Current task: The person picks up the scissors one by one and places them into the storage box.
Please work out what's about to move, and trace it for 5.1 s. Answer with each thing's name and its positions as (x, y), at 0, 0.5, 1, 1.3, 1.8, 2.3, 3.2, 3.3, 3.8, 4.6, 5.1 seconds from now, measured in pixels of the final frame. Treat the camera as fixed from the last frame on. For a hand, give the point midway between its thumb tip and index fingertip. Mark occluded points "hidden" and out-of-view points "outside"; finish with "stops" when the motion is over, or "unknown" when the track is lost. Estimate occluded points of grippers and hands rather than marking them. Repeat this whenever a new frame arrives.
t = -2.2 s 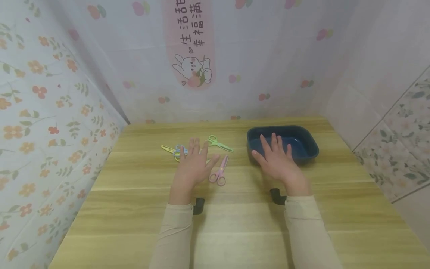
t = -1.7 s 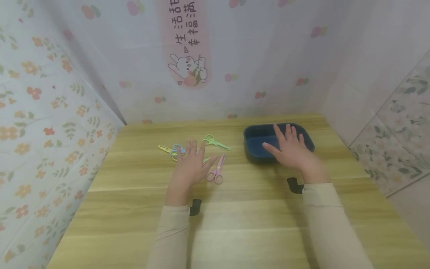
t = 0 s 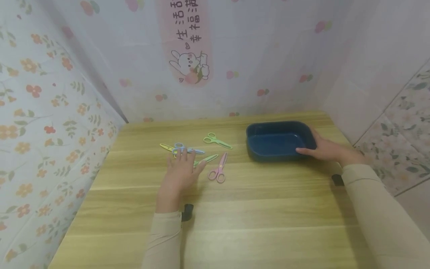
light green scissors: (203, 161) (203, 161) (203, 161) (203, 161) (203, 161) (203, 163) (204, 154) (206, 149) (217, 140) (248, 132) (264, 129)
left hand: (201, 156) (198, 167) (193, 174) (194, 177) (193, 176) (193, 175) (198, 163) (199, 160) (208, 149) (239, 143) (257, 133)

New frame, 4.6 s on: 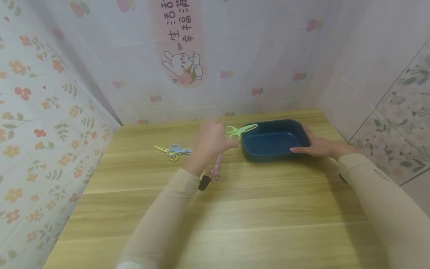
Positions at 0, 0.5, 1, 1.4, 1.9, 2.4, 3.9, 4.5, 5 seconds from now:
light green scissors: (241, 131) (256, 127) (266, 129) (262, 134) (259, 140) (258, 140) (258, 147) stops
left hand: (233, 142) (251, 132) (262, 133) (259, 138) (256, 145) (257, 147) (238, 132) (221, 179) (216, 180)

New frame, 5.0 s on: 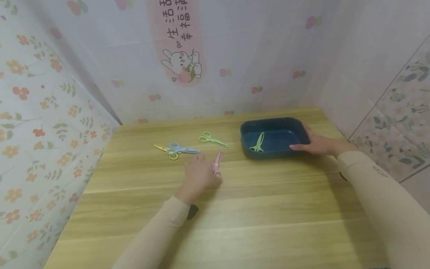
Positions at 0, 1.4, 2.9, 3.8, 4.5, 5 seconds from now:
pink scissors: (216, 167) (255, 122) (267, 137) (270, 143) (266, 150) (266, 150)
left hand: (216, 179) (261, 133) (271, 146) (273, 140) (237, 118) (190, 134)

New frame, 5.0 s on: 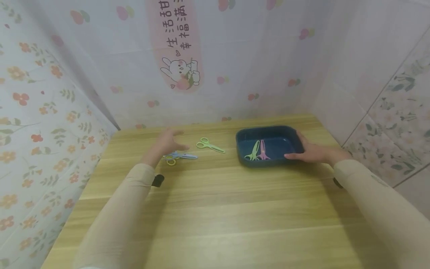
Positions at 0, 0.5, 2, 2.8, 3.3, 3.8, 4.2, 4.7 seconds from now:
light blue scissors: (181, 156) (181, 156) (186, 127) (231, 115) (263, 126) (270, 141) (269, 147) (269, 150)
left hand: (188, 140) (173, 154) (179, 126) (224, 114) (258, 125) (266, 139) (267, 143) (268, 154)

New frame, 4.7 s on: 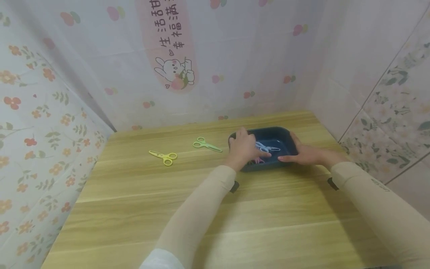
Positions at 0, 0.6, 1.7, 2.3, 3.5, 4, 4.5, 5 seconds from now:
light blue scissors: (265, 148) (269, 156) stops
light green scissors: (206, 144) (206, 144) (206, 144) (206, 144) (206, 145) (203, 152) stops
left hand: (264, 152) (261, 151) (269, 154) (238, 126) (200, 144) (196, 154) (198, 154) (196, 158)

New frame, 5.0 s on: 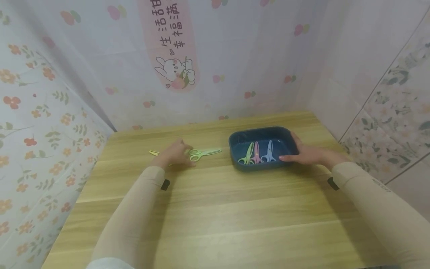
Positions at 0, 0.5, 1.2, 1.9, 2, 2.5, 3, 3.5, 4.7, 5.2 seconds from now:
light green scissors: (203, 154) (203, 154) (202, 150) (199, 145) (200, 143) (213, 137) (226, 133) (241, 149) (257, 151) (265, 143)
left hand: (197, 157) (198, 157) (195, 152) (192, 146) (193, 144) (205, 137) (218, 133) (235, 145) (254, 149) (262, 140)

